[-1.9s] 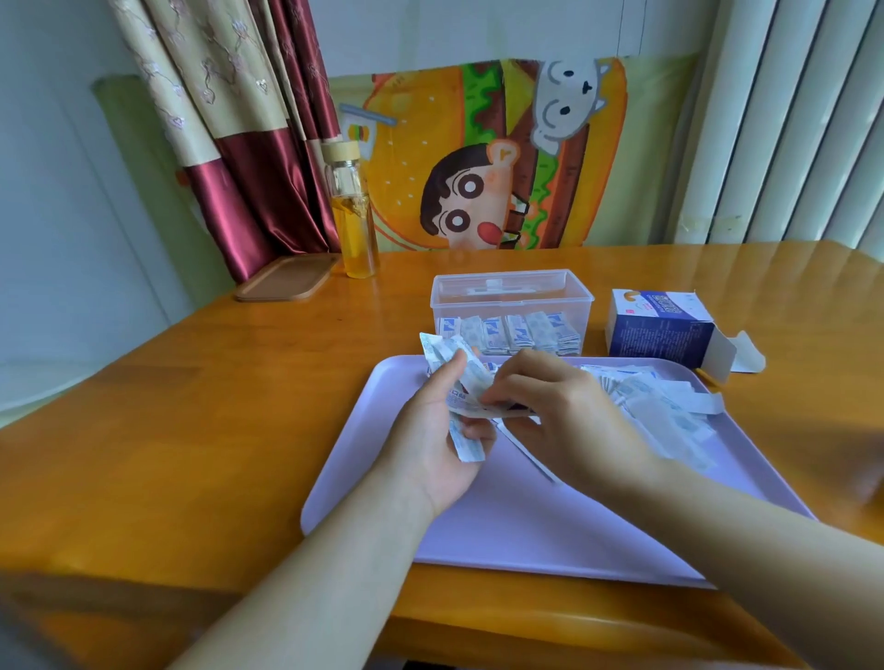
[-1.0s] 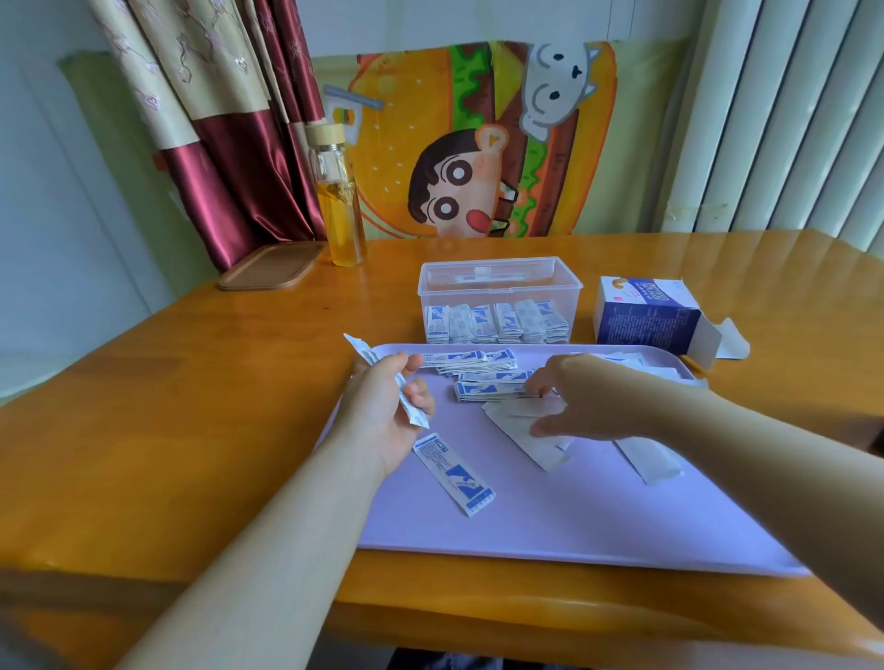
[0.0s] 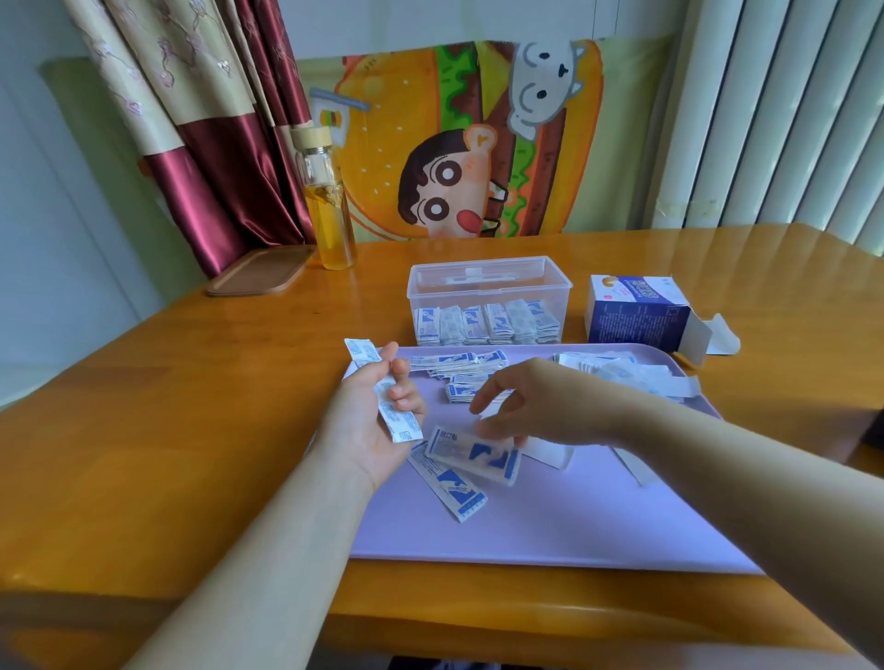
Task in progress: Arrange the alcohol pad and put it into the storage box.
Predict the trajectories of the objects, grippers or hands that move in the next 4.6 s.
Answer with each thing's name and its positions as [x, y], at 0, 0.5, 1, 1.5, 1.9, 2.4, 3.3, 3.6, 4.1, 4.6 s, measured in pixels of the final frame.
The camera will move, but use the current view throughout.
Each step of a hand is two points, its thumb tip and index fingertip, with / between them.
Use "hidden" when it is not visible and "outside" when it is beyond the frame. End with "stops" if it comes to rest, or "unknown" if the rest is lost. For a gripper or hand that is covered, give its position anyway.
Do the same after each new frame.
stack of pale pad packets: [384, 391] [389, 391] [395, 388] [393, 388] [396, 386] [377, 391] [452, 398] [439, 411] [475, 388] [478, 361]
blue and white pad packet: [472, 455] [471, 474] stops
few white pad packets: [547, 450] [528, 429] [541, 432] [543, 439] [547, 436] [531, 432] [470, 394] [456, 408] hidden hidden
left hand: [396, 357]/[401, 340] [406, 358]/[411, 339] [413, 358]/[418, 336] [411, 356]/[418, 335] [415, 352]/[420, 332] [396, 357]/[402, 336] [469, 343]/[507, 356] [467, 361]/[479, 360] [509, 391]/[518, 387] [524, 386]/[515, 392]
right hand: [469, 426]/[469, 415] [519, 444]/[522, 407] [525, 447]/[544, 405] [527, 450]/[533, 419] [526, 453]/[548, 425] [516, 411]/[532, 400] [423, 410]/[475, 401] [447, 504]/[415, 351] [465, 467]/[426, 353] [474, 380]/[454, 322]

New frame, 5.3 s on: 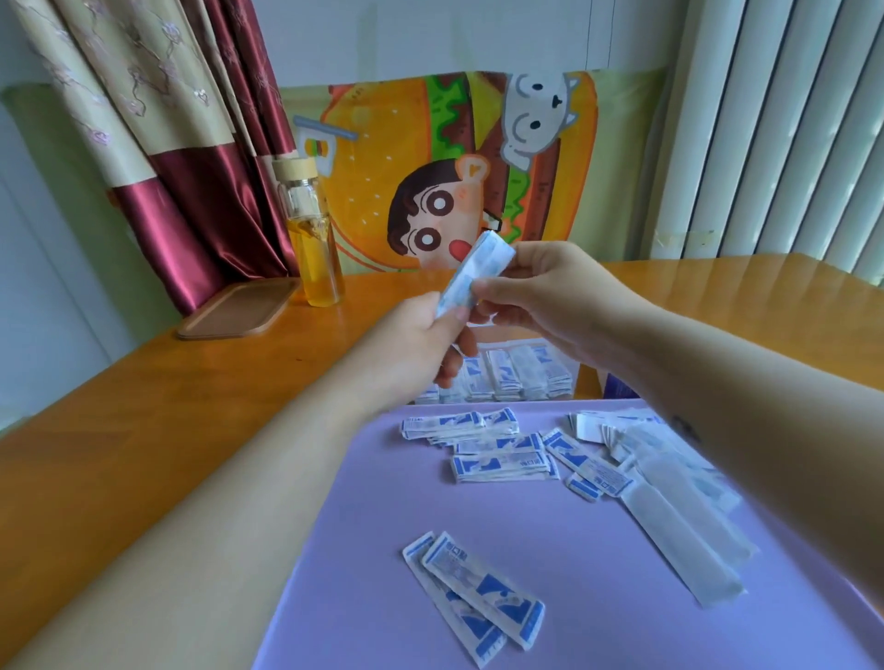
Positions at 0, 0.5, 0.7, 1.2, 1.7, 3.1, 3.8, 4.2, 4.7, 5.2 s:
stack of pale pad packets: [471, 278] [457, 334] [449, 349] [451, 369] stops
blue and white pad packet: [450, 604] [450, 604] [450, 604] [450, 604] [450, 604] [423, 578] [413, 597] [408, 509] [396, 496] hidden
blue and white pad packet: [483, 589] [483, 589] [483, 589] [483, 589] [483, 589] [454, 545] [439, 544] [398, 454] [389, 447] hidden
pile of long pale pad packets: [687, 532] [687, 532] [687, 532] [687, 532] [687, 532] [685, 459] [573, 552] [567, 570] stops
thick bunch of blue and white packets: [460, 426] [460, 426] [460, 426] [460, 426] [460, 426] [460, 426] [460, 426] [460, 426] [447, 417] [433, 423]
left hand: [465, 299]/[480, 323] [432, 330]/[439, 338] [440, 347]/[443, 352] [442, 348]/[443, 355] [433, 343]/[439, 334] [468, 600]/[453, 574] [458, 610]/[451, 580] [416, 496]/[424, 485] [402, 477]/[409, 456] [464, 400]/[495, 391]
right hand: [472, 286]/[465, 278] [467, 336]/[464, 334] [462, 351]/[465, 345] [462, 367]/[471, 363] [461, 313]/[464, 293] [663, 459]/[656, 420] [554, 539]/[542, 511] [491, 423]/[468, 409] [488, 413]/[489, 421] [442, 429]/[429, 437]

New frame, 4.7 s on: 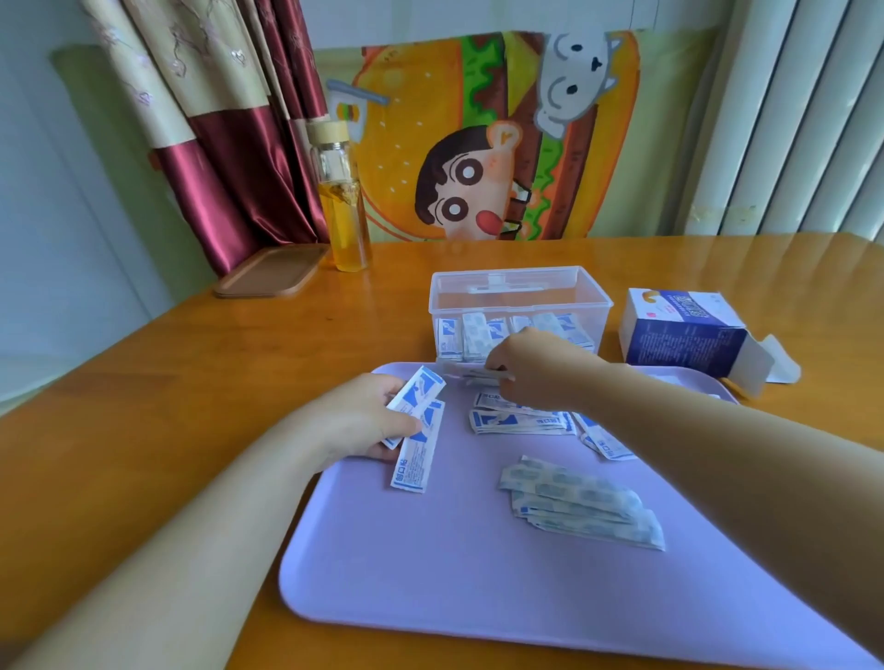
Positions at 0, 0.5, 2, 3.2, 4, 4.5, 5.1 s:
blue and white pad packet: [417, 448] hidden hidden hidden [419, 454] [412, 460] [404, 467]
blue and white pad packet: [412, 403] hidden hidden hidden [413, 416] [406, 426] [421, 418]
thick bunch of blue and white packets: [470, 374] [458, 371] [507, 391] [506, 398] [535, 368] [528, 398] [505, 420]
left hand: [425, 424]/[432, 406] [488, 351]/[518, 345] [483, 388]/[508, 380] [479, 366]/[503, 362] [424, 413]/[418, 394] [438, 437]/[416, 401] [434, 446]/[408, 432]
right hand: [509, 373]/[510, 381] [466, 378]/[453, 385] [507, 348]/[502, 356] [494, 359]/[492, 358] [524, 326]/[512, 333] [519, 363]/[495, 371] [491, 383]/[514, 391]

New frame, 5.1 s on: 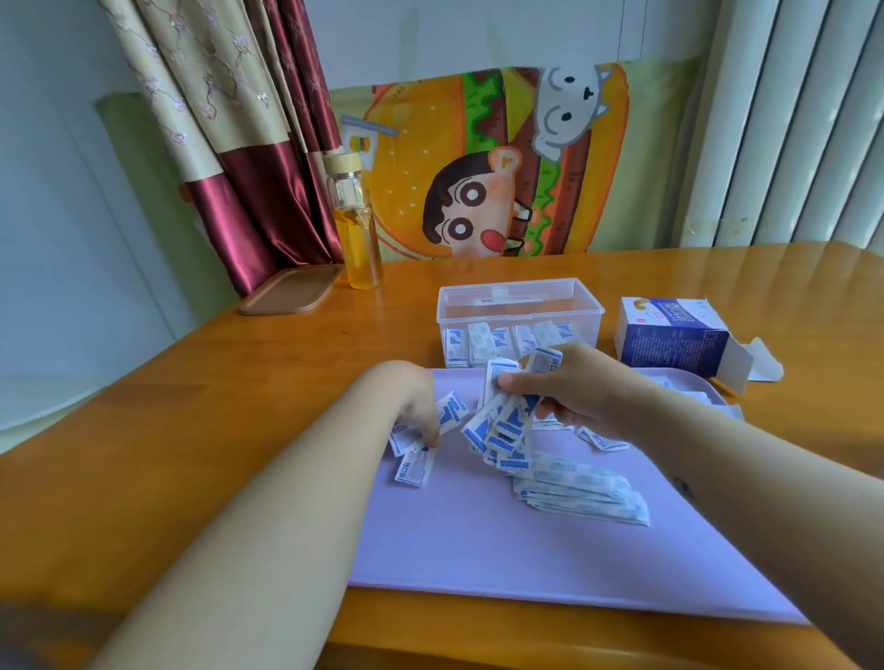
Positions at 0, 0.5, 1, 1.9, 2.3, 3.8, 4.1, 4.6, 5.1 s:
blue and white pad packet: [416, 461] [391, 432] hidden hidden hidden hidden hidden hidden hidden
blue and white pad packet: [431, 421] [416, 377] hidden hidden hidden hidden hidden hidden hidden
thick bunch of blue and white packets: [506, 414] [447, 426] [428, 435] [448, 429] [439, 444] [424, 452] [430, 446] [432, 448] [420, 439]
left hand: [443, 441]/[419, 431] [423, 397]/[413, 398] [438, 382]/[456, 395] [434, 445]/[455, 383] [428, 452]/[444, 399] [415, 440]/[410, 454] [424, 448]/[424, 459] [409, 460]/[432, 381] [441, 443]/[448, 437]
right hand: [492, 381]/[514, 388] [441, 405]/[461, 400] [435, 412]/[449, 414] [461, 442]/[461, 398] [461, 449]/[444, 404] [431, 459]/[420, 417] [428, 461]/[423, 414] [438, 458]/[421, 429] [443, 404]/[435, 409]

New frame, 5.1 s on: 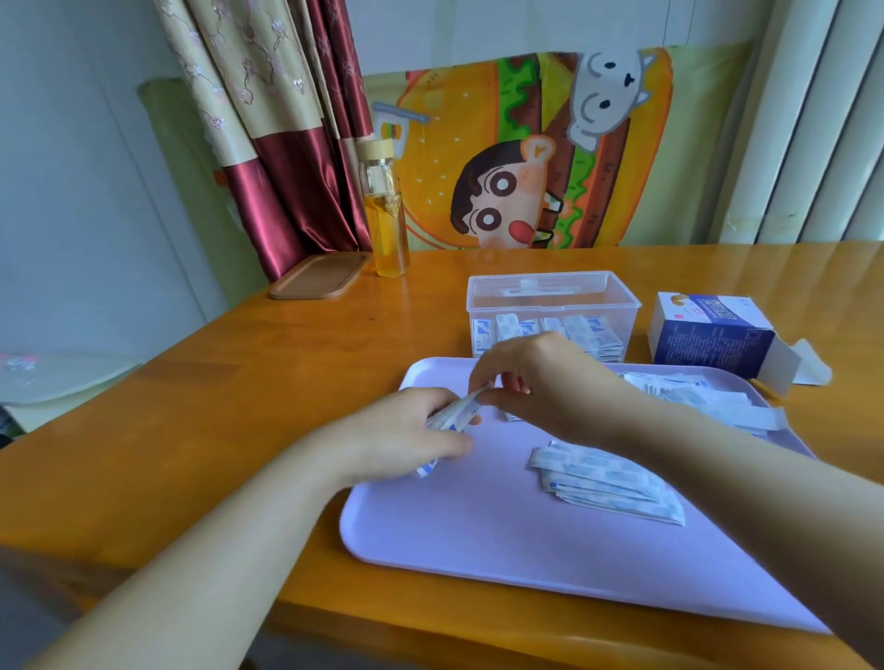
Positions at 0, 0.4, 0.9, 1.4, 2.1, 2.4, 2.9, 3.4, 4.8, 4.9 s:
thick bunch of blue and white packets: [450, 426] [482, 406] [497, 408] [528, 334] [513, 244] [501, 290] [490, 322] [487, 330] stops
blue and white pad packet: [624, 416] [624, 416] [624, 416] [624, 416] [624, 416] [624, 416] [624, 416] [624, 416] [642, 414] [641, 404]
left hand: [471, 431]/[478, 425] [520, 395]/[511, 402] [535, 411]/[534, 419] [533, 341]/[546, 349] [500, 236]/[496, 227] [487, 278]/[494, 266] [482, 292]/[501, 284] [482, 293]/[493, 280] [561, 427]/[552, 383] [561, 429]/[545, 402]
right hand: [475, 392]/[466, 396] [475, 494]/[469, 308] [489, 474]/[463, 324] [535, 316]/[542, 310] [514, 243]/[517, 236] [507, 289]/[503, 285] [492, 315]/[488, 311] [485, 305]/[486, 300] [623, 428]/[653, 428] [623, 406]/[644, 411]

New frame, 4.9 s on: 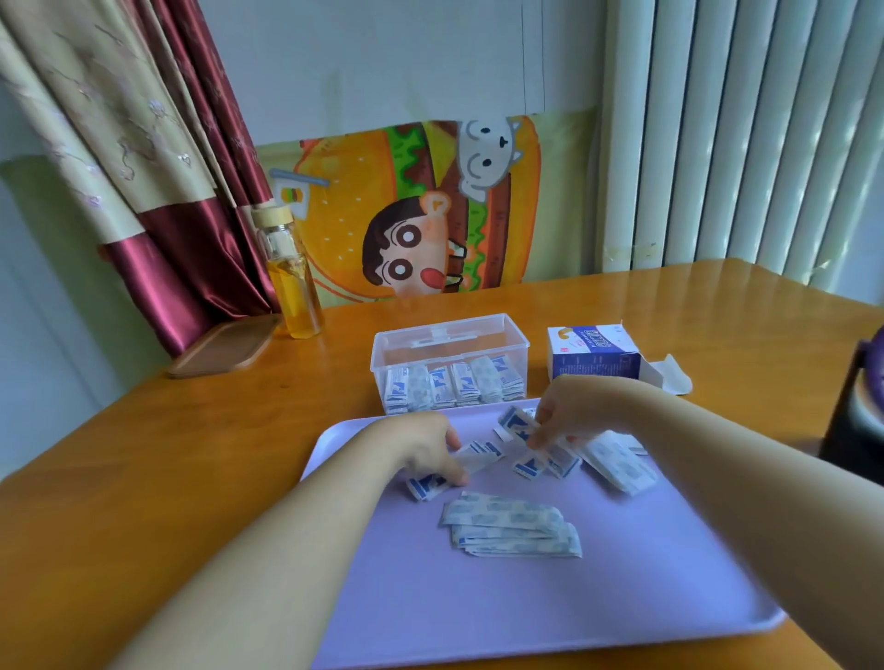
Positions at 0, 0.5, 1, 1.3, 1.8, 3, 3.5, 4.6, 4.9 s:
small bunch of blue and white packets: [454, 468] [441, 457] [418, 455] [413, 446] [392, 443] [430, 438] [435, 439] [415, 440] [410, 436]
blue and white pad packet: [537, 441] [534, 411] [481, 450] [483, 458] [489, 417] [449, 437] hidden hidden hidden
left hand: [471, 477]/[457, 450] [458, 466]/[433, 455] [431, 457]/[430, 444] [415, 441]/[426, 434] [410, 410]/[416, 415] [453, 429]/[451, 413] [450, 399]/[471, 409] [434, 415]/[444, 408] [430, 412]/[440, 405]
right hand: [523, 444]/[543, 445] [521, 415]/[537, 419] [476, 459]/[483, 443] [475, 475]/[496, 454] [495, 424]/[490, 410] [444, 417]/[447, 421] [436, 413]/[436, 381] [535, 469]/[506, 448] [531, 473]/[507, 449]

